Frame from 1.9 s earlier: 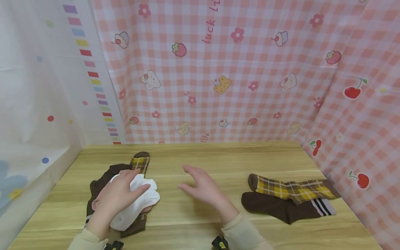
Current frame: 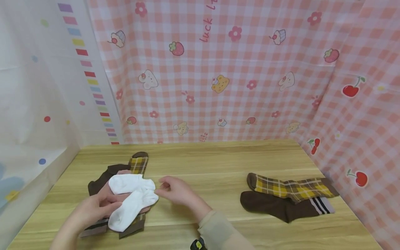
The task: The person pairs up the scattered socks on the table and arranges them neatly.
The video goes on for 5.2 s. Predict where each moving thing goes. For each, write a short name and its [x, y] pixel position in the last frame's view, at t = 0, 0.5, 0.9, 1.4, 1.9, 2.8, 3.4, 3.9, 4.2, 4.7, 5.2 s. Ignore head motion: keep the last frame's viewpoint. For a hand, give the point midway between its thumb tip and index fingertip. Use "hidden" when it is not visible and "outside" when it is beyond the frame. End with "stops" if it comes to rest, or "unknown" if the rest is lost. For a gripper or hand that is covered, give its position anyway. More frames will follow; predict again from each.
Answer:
white ankle sock: [132, 207] [132, 207] [132, 207] [132, 207] [132, 206] [135, 199] [140, 195] [148, 191] [155, 187] [167, 181] [179, 175]
left hand: [123, 198] [124, 206] [124, 207] [122, 209] [120, 209] [123, 196] [126, 189] [133, 185] [140, 180] [151, 173] [164, 166]
right hand: [158, 184] [155, 185] [152, 186] [151, 188] [152, 191] [157, 185] [160, 181] [167, 177] [174, 174] [185, 171] [196, 167]

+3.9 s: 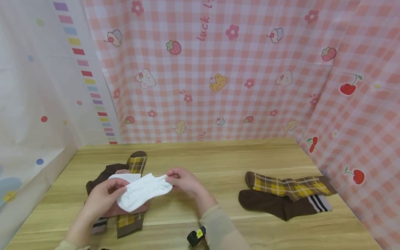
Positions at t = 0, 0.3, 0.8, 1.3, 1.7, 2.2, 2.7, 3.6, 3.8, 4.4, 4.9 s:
white ankle sock: [144, 190] [152, 186] [164, 181] [176, 174] [184, 171] [190, 170] [193, 171] [195, 174] stops
left hand: [131, 184] [138, 180] [149, 173] [162, 165] [170, 161] [177, 160] [181, 162] [182, 164] [182, 164] [181, 166] [180, 167]
right hand: [166, 176] [172, 173] [183, 170] [195, 166] [202, 164] [208, 163] [210, 166] [213, 168] stops

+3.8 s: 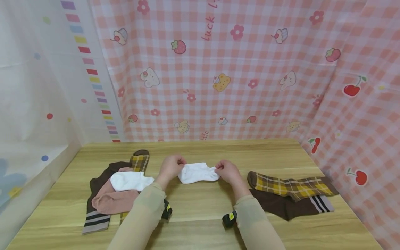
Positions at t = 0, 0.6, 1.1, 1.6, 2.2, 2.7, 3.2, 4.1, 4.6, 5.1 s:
left hand: [184, 163] [184, 165] [182, 166] [183, 164] [186, 163] [188, 162] [184, 159] [154, 156] [143, 154] [139, 153]
right hand: [214, 168] [215, 168] [216, 168] [215, 165] [213, 162] [211, 159] [207, 155] [189, 161] [178, 164] [169, 168]

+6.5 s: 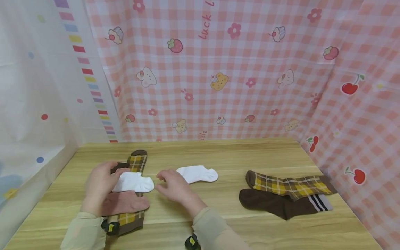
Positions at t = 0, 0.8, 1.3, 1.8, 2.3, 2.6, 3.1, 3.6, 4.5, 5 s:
white ankle sock: [132, 182] [132, 182] [132, 182] [132, 182] [132, 182] [133, 182] [135, 182] [134, 180] [137, 173] [141, 172]
left hand: [125, 165] [118, 170] [117, 172] [118, 173] [120, 173] [121, 173] [122, 172] [121, 170] [122, 165] [124, 165]
right hand: [158, 179] [154, 178] [152, 179] [153, 180] [152, 179] [153, 182] [152, 181] [155, 178] [157, 166] [161, 164]

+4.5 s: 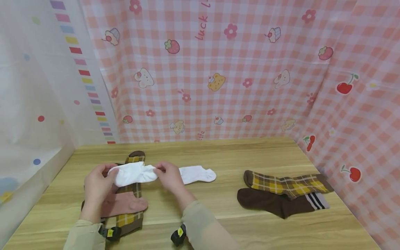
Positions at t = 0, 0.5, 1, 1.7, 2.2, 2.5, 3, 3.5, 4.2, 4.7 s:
white ankle sock: [134, 173] [140, 171] [149, 170] [164, 168] [174, 166] [181, 165] [190, 166] [193, 169] [194, 173] [195, 173]
left hand: [119, 166] [122, 166] [131, 164] [146, 161] [157, 159] [164, 158] [173, 157] [177, 160] [179, 165] [178, 164]
right hand: [155, 167] [160, 164] [169, 163] [184, 161] [194, 160] [200, 160] [207, 161] [210, 166] stops

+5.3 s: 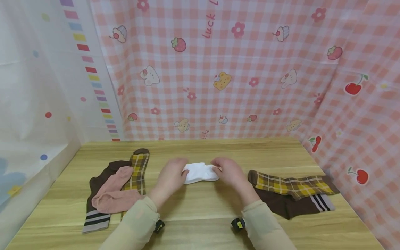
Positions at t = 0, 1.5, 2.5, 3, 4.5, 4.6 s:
white ankle sock: [199, 172] [197, 172] [197, 157] [197, 153] [199, 151] [199, 151]
left hand: [188, 165] [195, 185] [196, 166] [196, 162] [196, 152] [196, 151]
right hand: [211, 164] [204, 184] [205, 165] [205, 160] [205, 153] [205, 152]

